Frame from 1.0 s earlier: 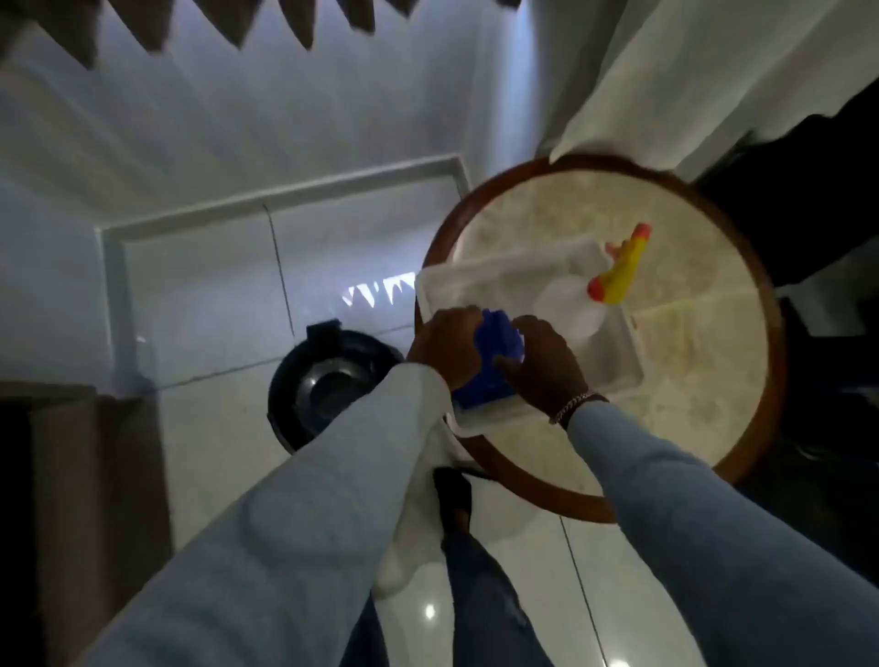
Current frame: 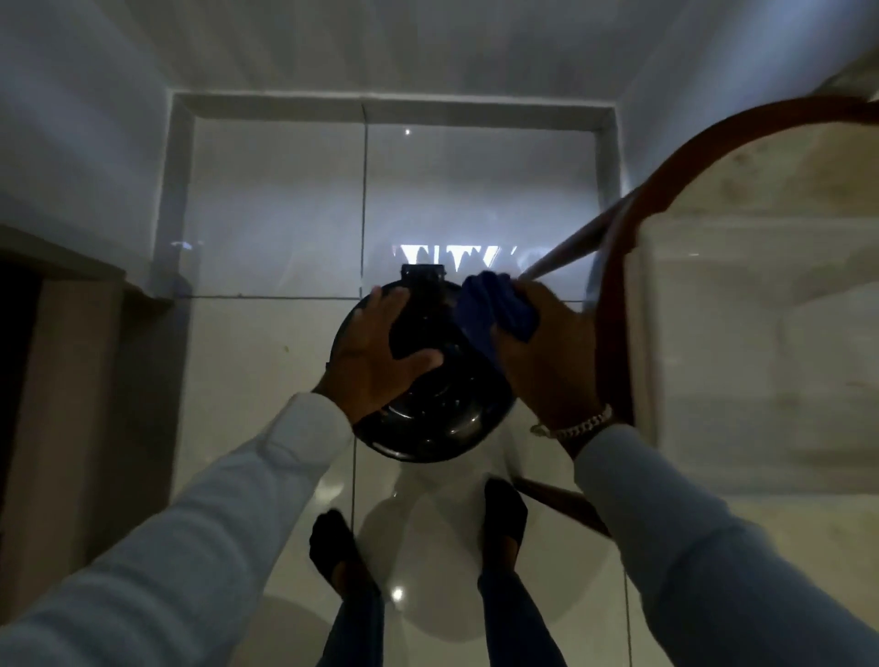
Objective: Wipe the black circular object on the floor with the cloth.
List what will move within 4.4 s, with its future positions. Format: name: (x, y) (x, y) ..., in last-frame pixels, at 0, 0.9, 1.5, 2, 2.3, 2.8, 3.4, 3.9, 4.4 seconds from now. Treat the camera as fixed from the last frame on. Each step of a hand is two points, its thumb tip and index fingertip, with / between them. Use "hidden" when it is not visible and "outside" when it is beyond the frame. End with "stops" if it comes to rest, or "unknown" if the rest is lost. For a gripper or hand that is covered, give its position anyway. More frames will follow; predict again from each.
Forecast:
blue cloth: (492, 311) (452, 374) (445, 406) (437, 345) (437, 398) (457, 410) (385, 405) (376, 361) (381, 388)
left hand: (441, 357)/(407, 289) (408, 417)/(397, 313) (402, 422)/(397, 316) (403, 419)/(396, 314) (394, 420)/(396, 316) (393, 421)/(395, 314) (377, 291)/(384, 294) (339, 326)/(356, 331) (409, 403)/(381, 356)
right hand: (488, 312)/(499, 284) (420, 405)/(432, 360) (416, 436)/(426, 391) (409, 370)/(419, 333) (411, 426)/(414, 381) (439, 417)/(476, 399) (371, 409)/(404, 391) (401, 330)/(407, 304) (435, 343)/(438, 309)

